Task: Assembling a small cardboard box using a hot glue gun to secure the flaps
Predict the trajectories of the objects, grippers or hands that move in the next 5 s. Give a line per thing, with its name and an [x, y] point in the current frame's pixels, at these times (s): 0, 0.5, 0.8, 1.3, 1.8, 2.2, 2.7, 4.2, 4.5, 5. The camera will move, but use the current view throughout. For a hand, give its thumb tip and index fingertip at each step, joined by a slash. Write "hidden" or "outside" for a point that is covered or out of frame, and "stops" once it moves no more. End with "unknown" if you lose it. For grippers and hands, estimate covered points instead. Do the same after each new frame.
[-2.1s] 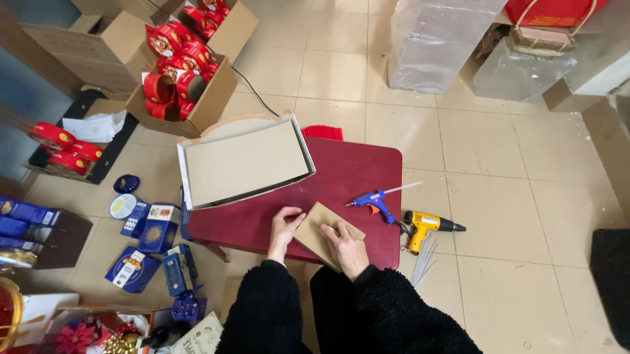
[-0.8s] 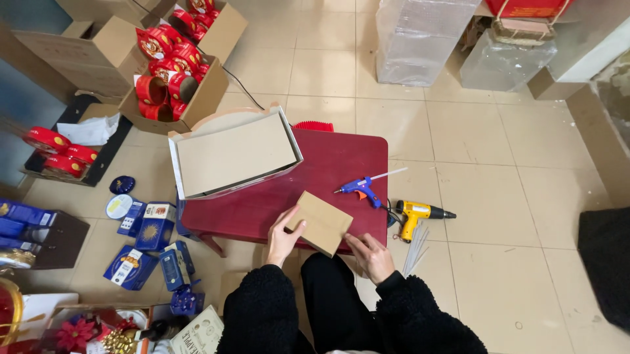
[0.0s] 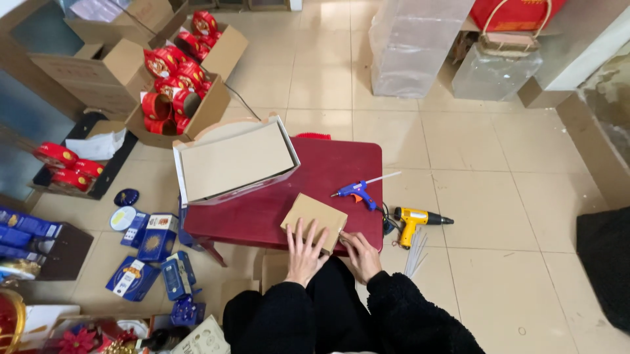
small brown cardboard box: [315, 222] [309, 219] [301, 219] [312, 219] [311, 230] [320, 226] [322, 222] [326, 219] [314, 218] [319, 210]
left hand: [327, 253]/[328, 228] [319, 229]/[292, 211] [301, 216]/[282, 202] [318, 221]/[276, 207] [316, 227]/[283, 215] [320, 221]/[287, 212] [346, 260]/[301, 216] [330, 238]/[300, 208] [305, 209]/[298, 201] [324, 220]/[311, 194]
right hand: [344, 242]/[338, 235] [311, 206]/[307, 200] [287, 194]/[284, 191] [293, 215]/[290, 207] [302, 206]/[299, 205] [333, 228]/[331, 223] [332, 227]/[331, 222] [346, 232]/[341, 224] [316, 203]/[310, 195] [335, 225]/[332, 216]

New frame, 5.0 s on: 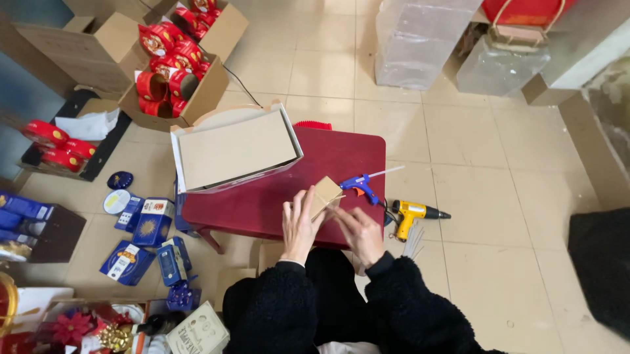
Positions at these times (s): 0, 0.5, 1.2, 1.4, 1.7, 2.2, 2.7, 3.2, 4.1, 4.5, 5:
small brown cardboard box: [321, 204] [322, 202] [324, 200] [325, 197] [325, 198] [321, 198] [320, 196] [324, 195] [316, 191] stops
blue hot glue gun: [359, 185] [359, 185] [359, 185] [359, 185] [359, 185] [359, 185] [359, 185] [359, 185] [359, 185] [361, 183] [373, 220]
small roll of clear tape: hidden hidden [334, 213] [329, 217] [332, 219] [337, 214] [335, 215] [327, 216] [319, 216] stops
left hand: [325, 214]/[314, 188] [328, 214]/[313, 183] [332, 202]/[326, 184] [331, 201]/[329, 182] [329, 200]/[333, 183] [328, 201]/[332, 198] [326, 202]/[325, 201] [329, 204]/[340, 186] [318, 210]/[315, 206] stops
right hand: [337, 219]/[334, 211] [331, 219]/[329, 213] [330, 217]/[332, 208] [327, 216]/[328, 207] [330, 210]/[325, 208] [328, 208]/[328, 203] [328, 208]/[327, 207] [327, 211]/[327, 204] [322, 218]/[323, 203] [364, 190]/[371, 186] [362, 227]/[369, 218]

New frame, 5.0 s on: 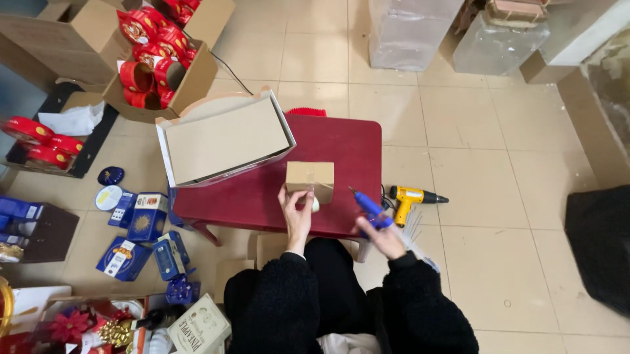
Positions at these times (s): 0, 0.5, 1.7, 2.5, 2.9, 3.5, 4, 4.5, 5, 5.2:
small brown cardboard box: [310, 181] [312, 181] [313, 180] [310, 153] [310, 153] [310, 153] [310, 153] [326, 136] [312, 110] [248, 109]
blue hot glue gun: [370, 207] [335, 203] [332, 195] [349, 179] stops
small roll of clear tape: [314, 204] [314, 204] [316, 207] [310, 213] [358, 223] [384, 230] hidden hidden hidden hidden
white tray box with cardboard insert: [225, 138] [225, 138] [225, 138] [225, 138] [225, 138] [225, 138] [225, 138] [236, 167] [241, 173] [242, 175]
left hand: [312, 196]/[308, 195] [312, 196]/[309, 193] [315, 198]/[313, 196] [307, 206]/[302, 202] [353, 214]/[349, 211] [373, 226]/[355, 220] [276, 184]/[256, 161] [252, 202]/[249, 199] [241, 197]/[224, 177] [248, 197]/[228, 177]
right hand: [359, 215]/[365, 206] [329, 209]/[338, 209] [324, 203]/[333, 200] [349, 184]/[358, 184] [352, 228]/[356, 214] [383, 232]/[383, 225] [340, 194]/[351, 172] [328, 152]/[337, 127] [320, 125]/[328, 101] [274, 127]/[284, 86]

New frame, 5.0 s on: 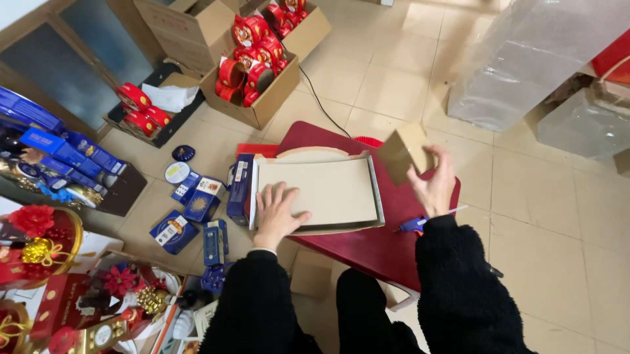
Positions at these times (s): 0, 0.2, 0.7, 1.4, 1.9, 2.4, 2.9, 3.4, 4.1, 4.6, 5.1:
small brown cardboard box: [406, 153] [349, 138] [313, 154] [311, 158] stops
left hand: [310, 214]/[298, 190] [316, 216]/[301, 191] [315, 217]/[304, 190] [320, 212]/[303, 189] [319, 216]/[303, 195] [317, 222]/[303, 201] [325, 217]/[307, 192] [319, 226]/[311, 195] [299, 222]/[295, 201] stops
right hand: [407, 168]/[424, 148] [368, 161]/[390, 126] [333, 175]/[342, 151] [322, 168]/[325, 136] [329, 175]/[339, 138] [329, 176]/[339, 137] [329, 181]/[338, 145] [339, 190]/[349, 153] [340, 221]/[329, 202] stops

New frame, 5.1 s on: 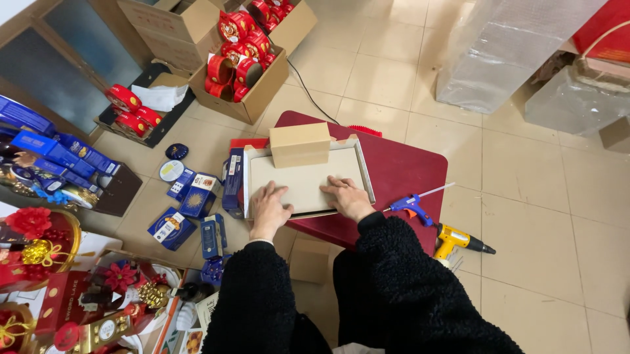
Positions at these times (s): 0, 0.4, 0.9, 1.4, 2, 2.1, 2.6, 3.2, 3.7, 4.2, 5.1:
blue hot glue gun: [408, 206] [408, 206] [408, 206] [408, 206] [408, 206] [408, 206] [408, 206] [410, 206] [412, 166] [375, 163] [371, 165]
left hand: [291, 207]/[287, 189] [291, 208]/[287, 189] [293, 207]/[288, 188] [288, 204]/[288, 187] [289, 203]/[289, 187] [292, 204]/[290, 187] [301, 207]/[293, 186] [340, 199]/[312, 175] [341, 193]/[311, 172] [307, 202]/[272, 188] [331, 208]/[340, 189]
right hand: [330, 205]/[321, 190] [331, 205]/[320, 190] [334, 197]/[324, 189] [342, 198]/[323, 188] [343, 196]/[324, 189] [341, 195]/[326, 190] [358, 196]/[352, 188] [417, 218]/[423, 208] [395, 169]/[401, 160] [350, 174]/[371, 163] [355, 175]/[370, 169]

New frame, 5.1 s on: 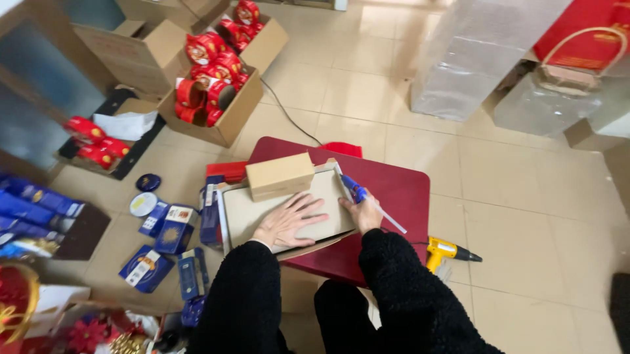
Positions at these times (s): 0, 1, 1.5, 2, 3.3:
right hand: [338, 201]/[353, 193] [348, 197]/[364, 206] [350, 197]/[367, 206] [350, 194]/[367, 205] [354, 203]/[371, 214]

